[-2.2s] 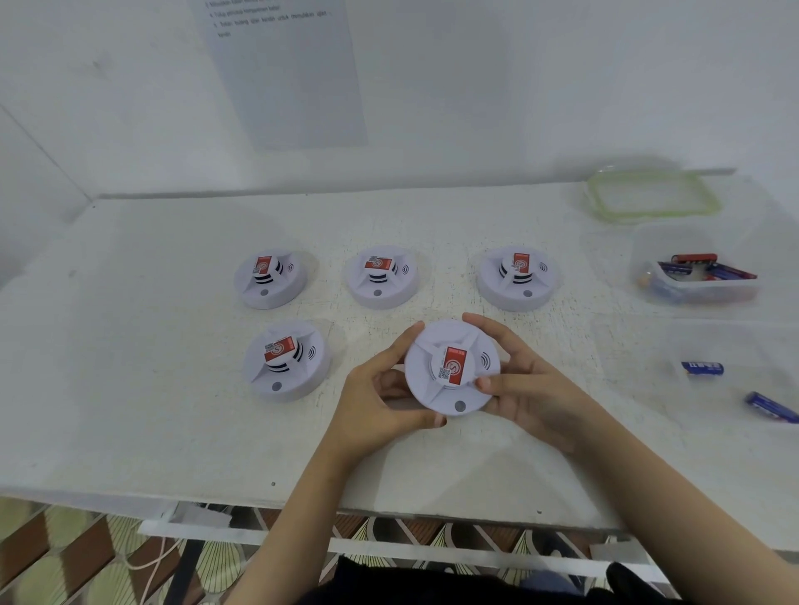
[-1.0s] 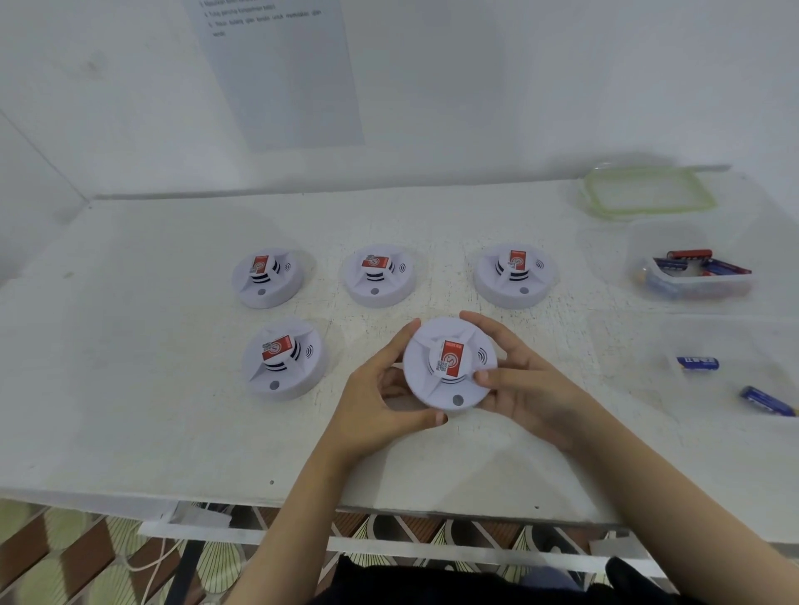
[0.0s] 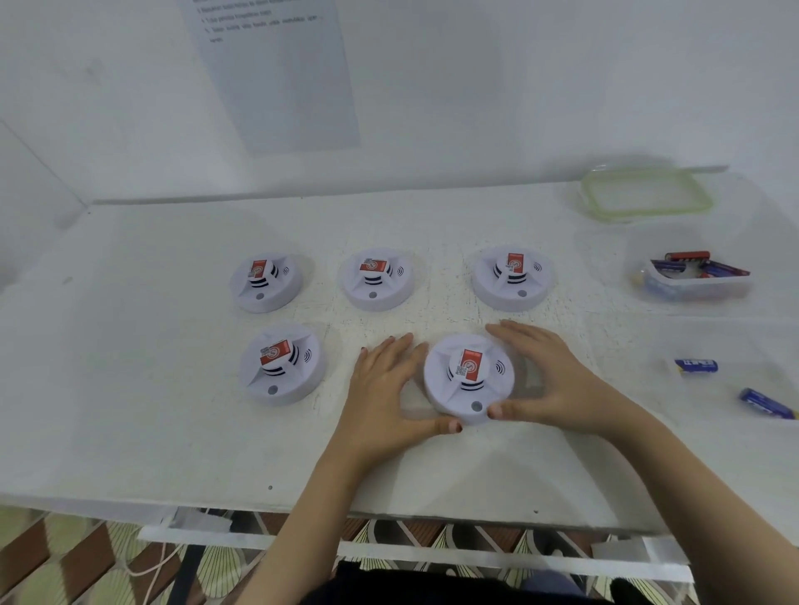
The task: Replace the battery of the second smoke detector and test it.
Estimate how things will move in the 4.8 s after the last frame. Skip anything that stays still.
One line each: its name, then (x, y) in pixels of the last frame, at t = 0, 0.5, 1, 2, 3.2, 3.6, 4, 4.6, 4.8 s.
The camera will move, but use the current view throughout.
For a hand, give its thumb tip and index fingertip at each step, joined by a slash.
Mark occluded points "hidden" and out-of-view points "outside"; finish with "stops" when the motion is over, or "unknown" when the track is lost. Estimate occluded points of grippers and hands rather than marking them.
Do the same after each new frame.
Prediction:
white round smoke detector: (281, 363) (286, 358) (340, 324) (416, 359) (354, 392) (262, 393) (330, 352) (542, 299) (602, 294)
white plastic mounting plate: hidden hidden (355, 309) (415, 344) (370, 370) (361, 359) (385, 369) stops
red AA battery: hidden hidden hidden hidden hidden (294, 383) (362, 340) (559, 299) (621, 295)
red AA battery: hidden hidden hidden hidden hidden (280, 385) (348, 343) (544, 300) (601, 297)
left hand: (465, 424)/(435, 336) (327, 379)/(278, 317) (331, 324)/(340, 281) (433, 423)/(388, 300) (381, 439)/(345, 337) (315, 430)/(249, 353) (384, 399)/(305, 315) (556, 365)/(514, 271) (612, 362)/(566, 259)
right hand: (483, 414)/(478, 324) (384, 379)/(367, 331) (369, 393)/(393, 263) (417, 388)/(409, 307) (381, 405)/(353, 346) (366, 383)/(354, 336) (378, 333)/(340, 293) (559, 305)/(556, 273) (615, 301)/(616, 270)

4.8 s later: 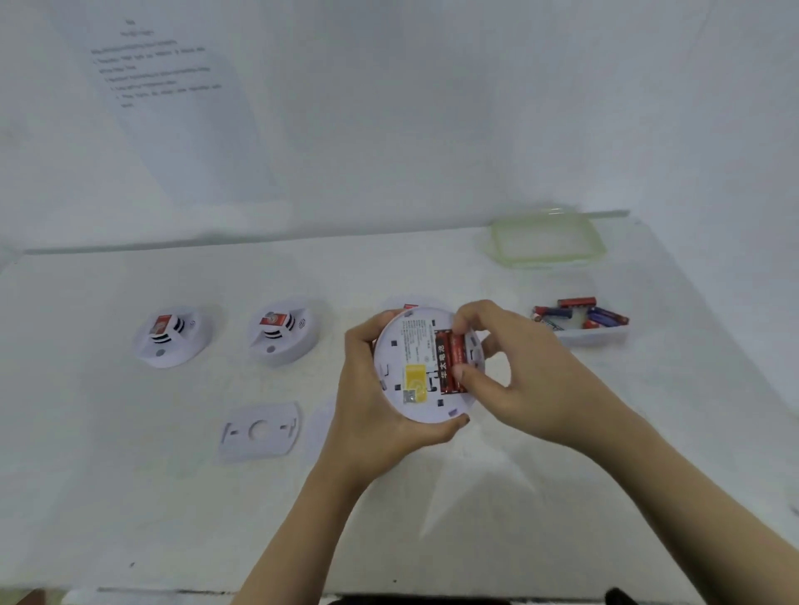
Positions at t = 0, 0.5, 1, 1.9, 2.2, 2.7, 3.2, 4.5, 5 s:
white round smoke detector: (428, 364) (530, 335) (570, 339) (597, 344) (598, 347) (595, 348) (589, 356) (538, 328) (537, 284)
red AA battery: (458, 361) (559, 331) (635, 349) (658, 446) stops
red AA battery: (444, 362) (535, 334) (567, 338) (590, 347) (595, 349) (589, 350) (590, 358) (634, 416) (642, 436)
blue and red AA battery: hidden hidden hidden hidden hidden hidden hidden (655, 306) (607, 308)
left hand: (462, 424)/(406, 327) (563, 397)/(509, 297) (602, 395)/(552, 304) (629, 401)/(586, 299) (623, 404)/(588, 304) (626, 410)/(593, 314) (609, 413)/(582, 316) (587, 383)/(514, 288) (580, 331)/(515, 247)
right hand: (454, 367)/(451, 337) (565, 339)/(552, 299) (658, 344)/(659, 325) (627, 356)/(602, 313) (636, 366)/(604, 321) (634, 362)/(605, 330) (627, 378)/(601, 339) (652, 383)/(628, 395) (615, 294)/(590, 298)

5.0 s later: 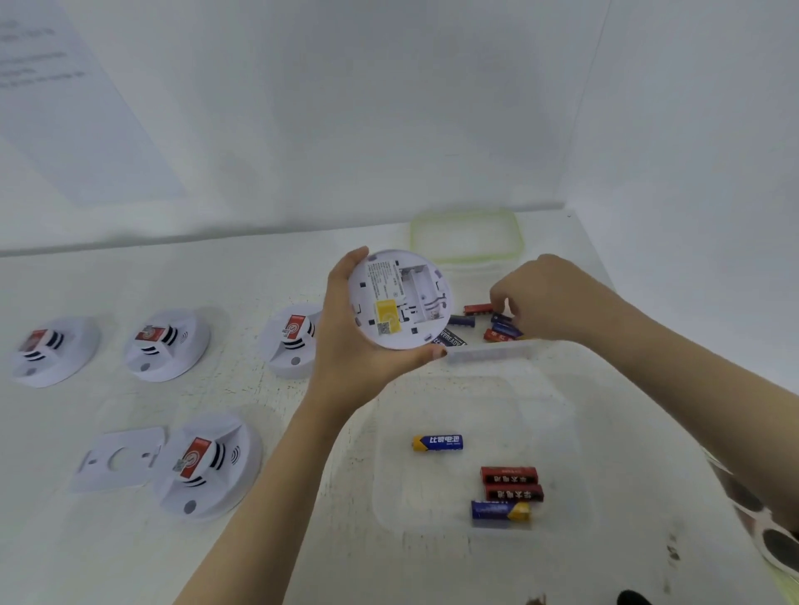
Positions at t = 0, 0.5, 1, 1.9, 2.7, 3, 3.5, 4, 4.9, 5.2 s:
white round smoke detector: (399, 299) (413, 303) (428, 316) (419, 314) (371, 300) (381, 306) (386, 309) (354, 342) (22, 472) outside
blue and red AA battery: (504, 319) (499, 296) (466, 286) (448, 310) (396, 292) (405, 297) (411, 300) (380, 330) (9, 466) outside
blue and red AA battery: hidden hidden hidden hidden hidden (454, 319) (439, 301) (366, 338) (39, 458) outside
left hand: (446, 354)/(376, 257) (451, 350)/(389, 258) (462, 365)/(406, 264) (458, 357)/(394, 258) (410, 340)/(346, 255) (419, 346)/(358, 261) (427, 348)/(364, 262) (401, 392)/(326, 289) (58, 577)/(8, 397) outside
right hand: (515, 303)/(493, 306) (493, 304)/(495, 296) (459, 293)/(459, 276) (453, 288)/(438, 282) (442, 305)/(420, 296) (454, 312)/(443, 319) (435, 290)/(426, 286) (382, 351)/(373, 339) (43, 489)/(36, 400) outside

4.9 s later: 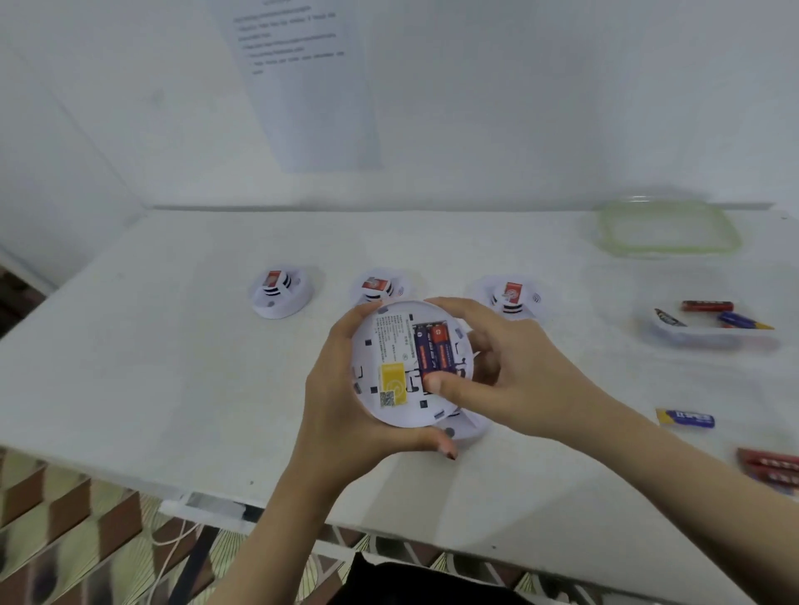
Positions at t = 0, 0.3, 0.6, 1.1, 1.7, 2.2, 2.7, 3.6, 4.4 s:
white round smoke detector: (412, 363) (330, 369) (277, 368) (239, 386) (253, 392) (254, 389) (257, 392) stops
white plastic mounting plate: (374, 385) (374, 385) (374, 385) (347, 385) (294, 374) (258, 387) (256, 392) stops
blue and red AA battery: (442, 351) (358, 357) (305, 357) (262, 387) (273, 407) hidden hidden hidden hidden
blue and red AA battery: (424, 354) (343, 361) (291, 361) (251, 385) (262, 404) hidden hidden hidden hidden
left hand: (461, 448)/(394, 303) (362, 454)/(311, 314) (298, 431)/(259, 324) (251, 429)/(235, 348) (261, 437)/(250, 352) (273, 441)/(244, 349) (260, 440)/(239, 364) (259, 442)/(236, 359) (259, 444)/(242, 362)
right hand: (423, 380)/(415, 308) (344, 380)/(345, 322) (291, 377)/(300, 336) (327, 400)/(322, 349) (278, 400)/(272, 347) (241, 412)/(250, 361) (250, 416)/(232, 361) (253, 415)/(226, 368) (251, 418)/(246, 362)

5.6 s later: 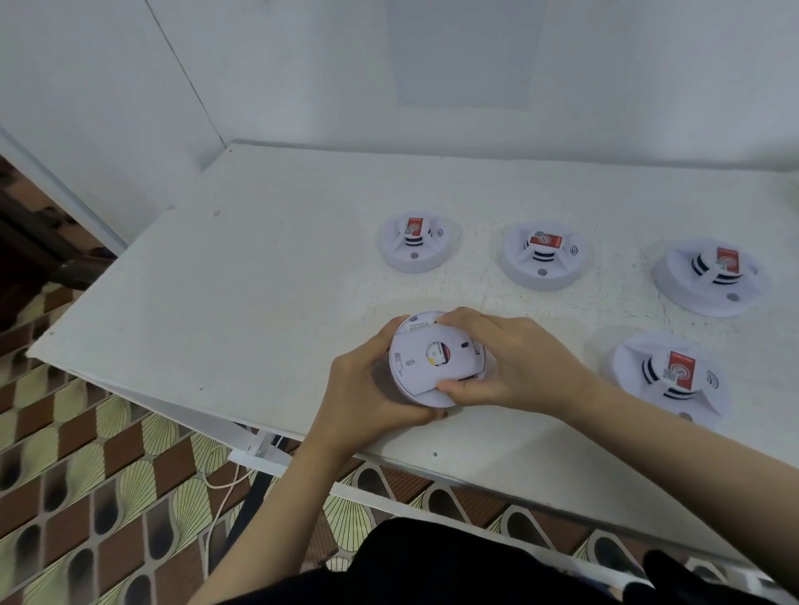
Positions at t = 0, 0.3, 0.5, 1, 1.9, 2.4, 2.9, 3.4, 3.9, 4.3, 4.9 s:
left hand: (441, 409)/(424, 325) (453, 406)/(415, 316) (452, 402)/(401, 308) (451, 401)/(417, 319) (443, 398)/(418, 308) (442, 401)/(417, 312) (444, 403)/(419, 310) (442, 399)/(418, 309) (433, 397)/(412, 306) stops
right hand: (437, 385)/(439, 328) (434, 385)/(435, 305) (413, 398)/(427, 280) (475, 343)/(445, 291) (453, 393)/(448, 304) (453, 391)/(448, 304) (455, 393)/(448, 304) (452, 391)/(447, 304) stops

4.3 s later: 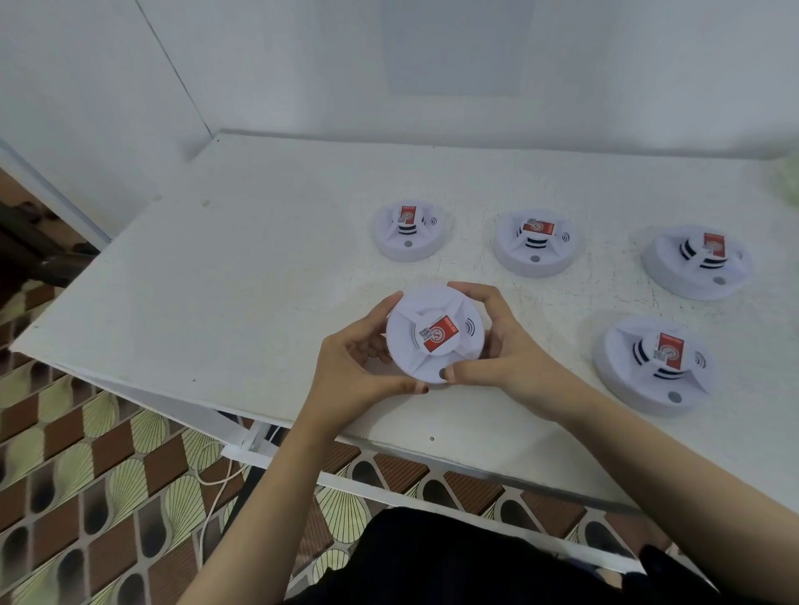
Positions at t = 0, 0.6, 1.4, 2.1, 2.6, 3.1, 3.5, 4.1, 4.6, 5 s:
white round smoke detector: (434, 334) (435, 333) (432, 328) (434, 326) (435, 327) (434, 328) (434, 326) (432, 328) (450, 333) (454, 333)
left hand: (429, 384)/(408, 298) (430, 383)/(405, 295) (422, 376)/(398, 289) (417, 368)/(396, 297) (417, 373)/(396, 298) (417, 376)/(395, 299) (417, 372)/(396, 298) (414, 372)/(395, 300) (429, 376)/(412, 311) (437, 364)/(405, 304)
right hand: (443, 377)/(446, 292) (444, 375)/(445, 293) (456, 350)/(447, 288) (457, 351)/(449, 292) (457, 352)/(451, 292) (457, 353)/(451, 294) (453, 352)/(452, 294) (451, 349)/(452, 291) (465, 382)/(475, 298) (467, 376)/(480, 295)

